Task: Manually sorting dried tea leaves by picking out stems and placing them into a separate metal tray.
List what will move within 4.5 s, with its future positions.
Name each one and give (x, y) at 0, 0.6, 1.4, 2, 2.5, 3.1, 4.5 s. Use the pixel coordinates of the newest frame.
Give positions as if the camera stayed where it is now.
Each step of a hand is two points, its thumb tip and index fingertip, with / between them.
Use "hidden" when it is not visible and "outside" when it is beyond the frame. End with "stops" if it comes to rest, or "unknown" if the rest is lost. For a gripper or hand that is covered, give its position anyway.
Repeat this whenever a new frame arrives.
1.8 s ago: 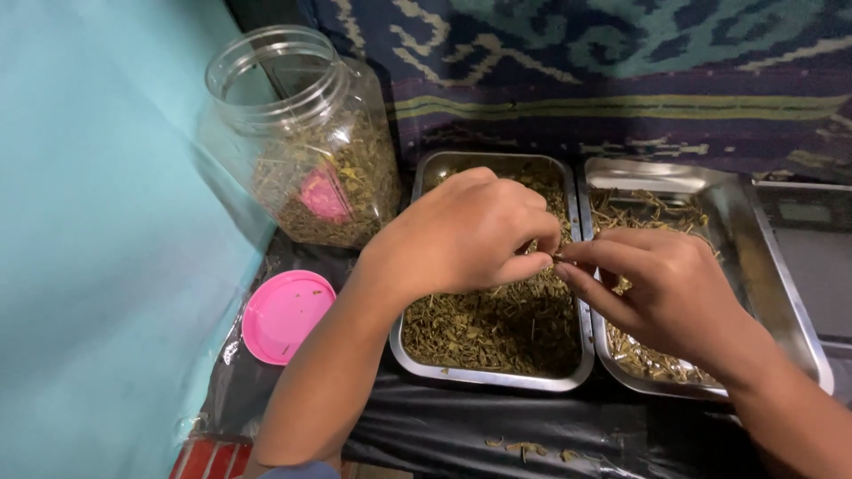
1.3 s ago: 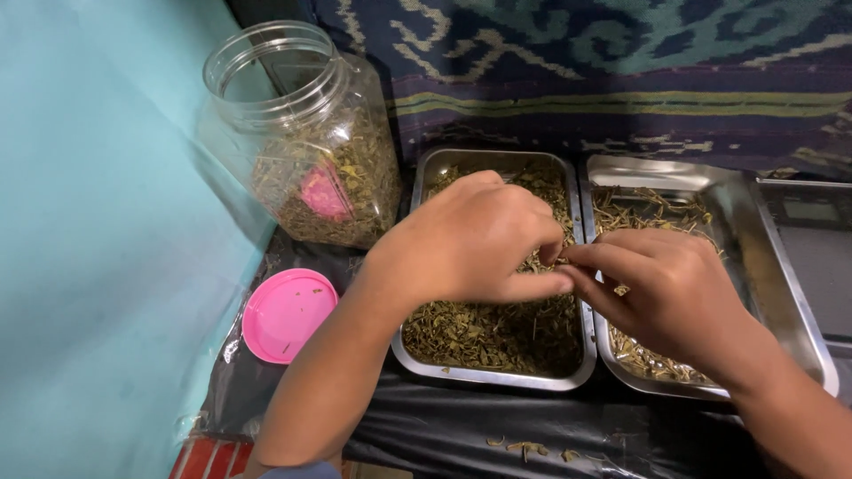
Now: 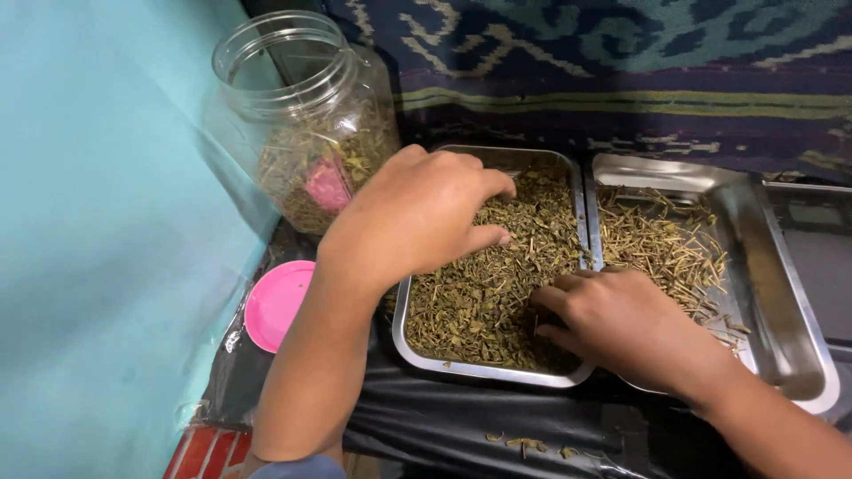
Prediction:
left hand: (504, 242)/(506, 195) (495, 243)/(500, 178) (489, 248)/(494, 191) (472, 254)/(482, 227) (481, 251)/(486, 228) (481, 245)/(482, 220) (504, 295)/(490, 284)
right hand: (542, 333)/(548, 308) (526, 327)/(532, 263) (545, 315)/(525, 271) (542, 312)/(535, 269) (512, 351)/(508, 332) (528, 321)/(507, 270) (566, 290)/(568, 255)

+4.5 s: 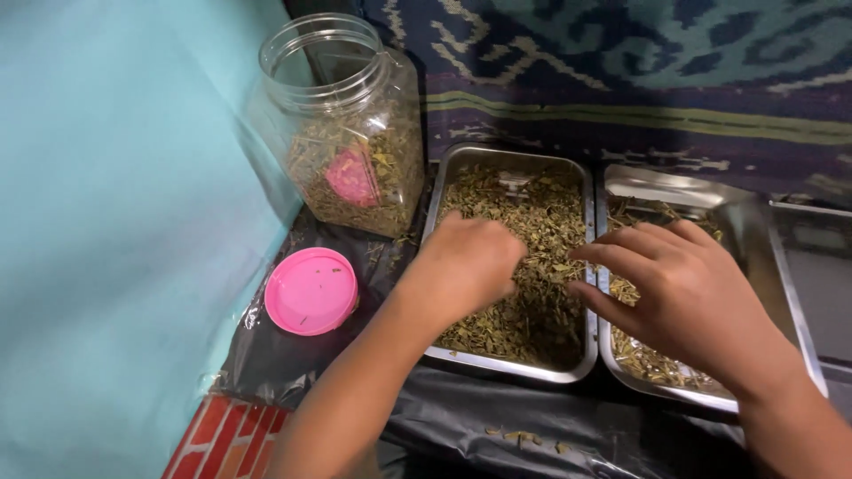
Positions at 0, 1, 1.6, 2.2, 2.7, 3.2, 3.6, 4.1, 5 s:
left hand: (513, 293)/(500, 281) (488, 248)/(493, 275) (452, 73)/(445, 76) (376, 55)/(352, 4) (495, 250)/(513, 206) (499, 256)/(514, 212) (503, 258)/(516, 210) (518, 276)/(510, 249) (517, 183)/(519, 183)
right hand: (572, 290)/(576, 258) (621, 283)/(624, 244) (622, 283)/(628, 243) (615, 287)/(620, 246) (543, 318)/(544, 278) (532, 312)/(533, 304) (509, 338)/(508, 308) (533, 294)/(536, 283) (533, 295)/(536, 278)

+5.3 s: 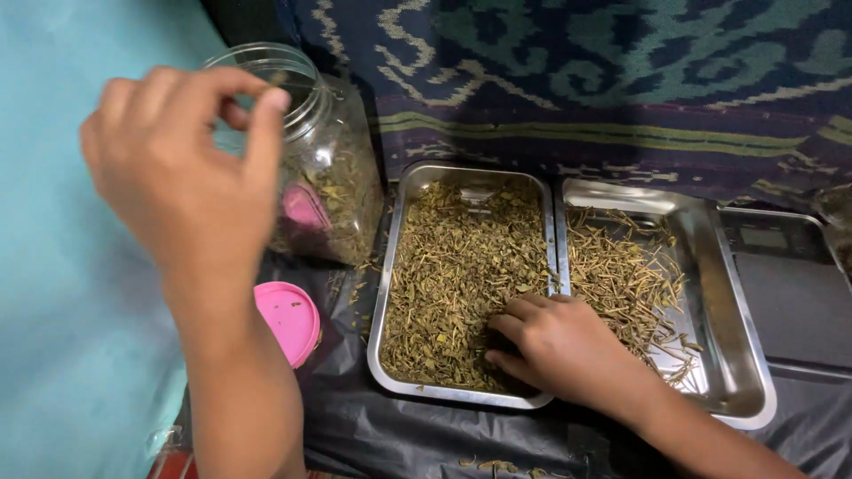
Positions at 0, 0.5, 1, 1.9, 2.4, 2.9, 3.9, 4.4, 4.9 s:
small dried tea leaf: (276, 89) (241, 89) hidden hidden hidden hidden hidden hidden hidden
thin dried tea stem: hidden hidden hidden hidden hidden (531, 310) (536, 282) (537, 289) (540, 276)
left hand: (272, 88)/(261, 98) (233, 101)/(230, 107) (302, 102)/(279, 84) (519, 311)/(506, 283) (532, 317)/(527, 303) (533, 301)/(498, 305) (529, 281)/(500, 292) (516, 281)/(487, 291) (502, 300)/(486, 282)
right hand: (488, 355)/(495, 326) (493, 363)/(496, 332) (491, 358)/(494, 338) (513, 326)/(508, 314) (524, 324)/(521, 317) (523, 324)/(516, 310) (540, 296)/(526, 313) (547, 291)/(522, 296) (559, 290)/(550, 277)

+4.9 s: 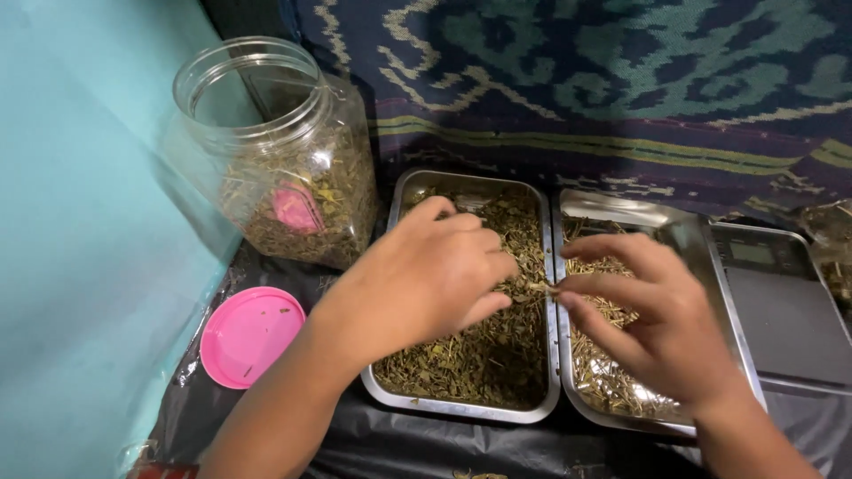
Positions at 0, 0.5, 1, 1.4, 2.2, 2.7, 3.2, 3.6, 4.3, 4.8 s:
short dried tea stem: hidden hidden hidden (529, 277) (528, 306) (528, 306) (642, 273) hidden hidden hidden
left hand: (506, 312)/(489, 293) (483, 319)/(477, 274) (481, 319)/(479, 268) (492, 319)/(486, 290) (520, 310)/(512, 304) (508, 302)/(487, 300) (485, 311)/(485, 275) (490, 316)/(492, 277) (473, 293)/(467, 259) (484, 297)/(478, 260)
right hand: (566, 304)/(556, 290) (580, 336)/(584, 285) (507, 309)/(507, 299) (535, 294)/(528, 280) (530, 323)/(517, 320) (536, 319)/(523, 313) (652, 285)/(644, 272) (560, 322)/(541, 283) (517, 354)/(510, 329) (484, 392)/(483, 363)

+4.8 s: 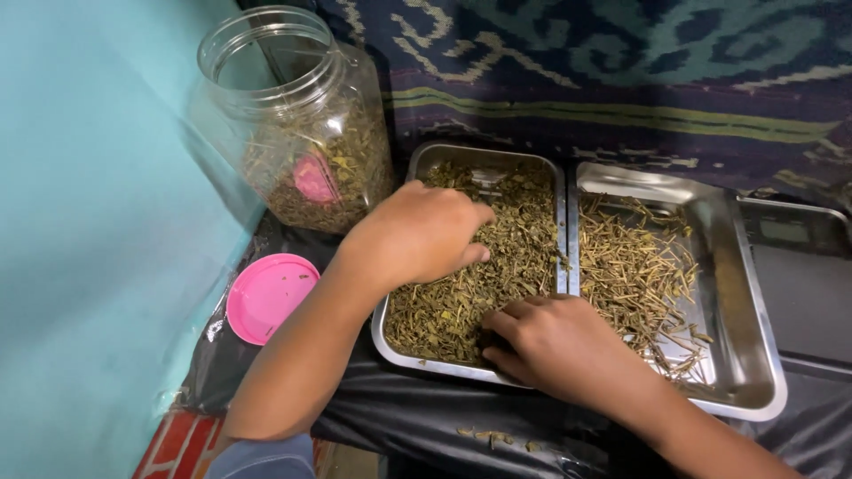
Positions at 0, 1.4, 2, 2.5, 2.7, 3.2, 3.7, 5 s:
left hand: (488, 258)/(485, 225) (487, 269)/(476, 245) (493, 245)/(487, 234) (463, 227)/(457, 197) (461, 222)/(457, 195) (452, 220)/(457, 182) (458, 227)/(458, 178) (513, 267)/(541, 238)
right hand: (488, 352)/(488, 326) (497, 359)/(496, 322) (488, 352)/(497, 319) (495, 332)/(492, 298) (483, 325)/(478, 293) (448, 304)/(423, 271) (498, 259)/(478, 254) (614, 299)/(609, 283)

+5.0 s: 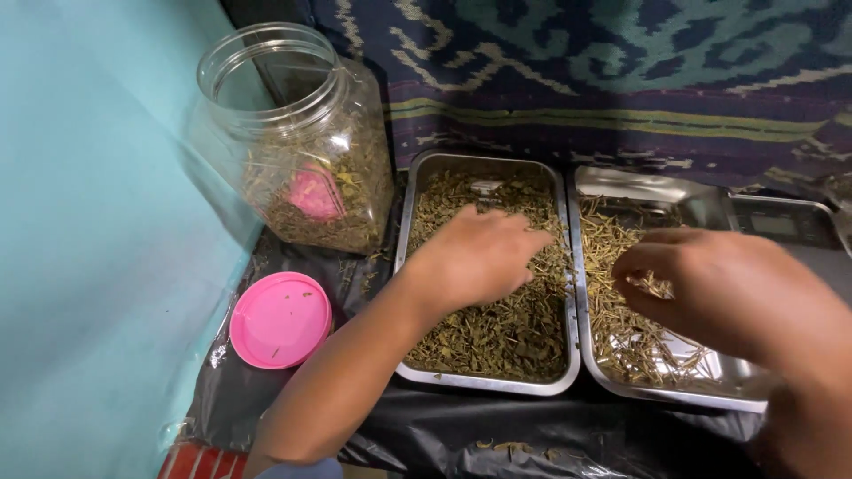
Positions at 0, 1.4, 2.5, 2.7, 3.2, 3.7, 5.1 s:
left hand: (526, 274)/(550, 243) (461, 235)/(472, 260) (483, 232)/(474, 263) (478, 244)/(469, 263) (492, 258)/(474, 272) (450, 232)/(468, 259) (508, 270)/(497, 239)
right hand: (627, 300)/(620, 284) (528, 357)/(518, 313) (541, 342)/(529, 294) stops

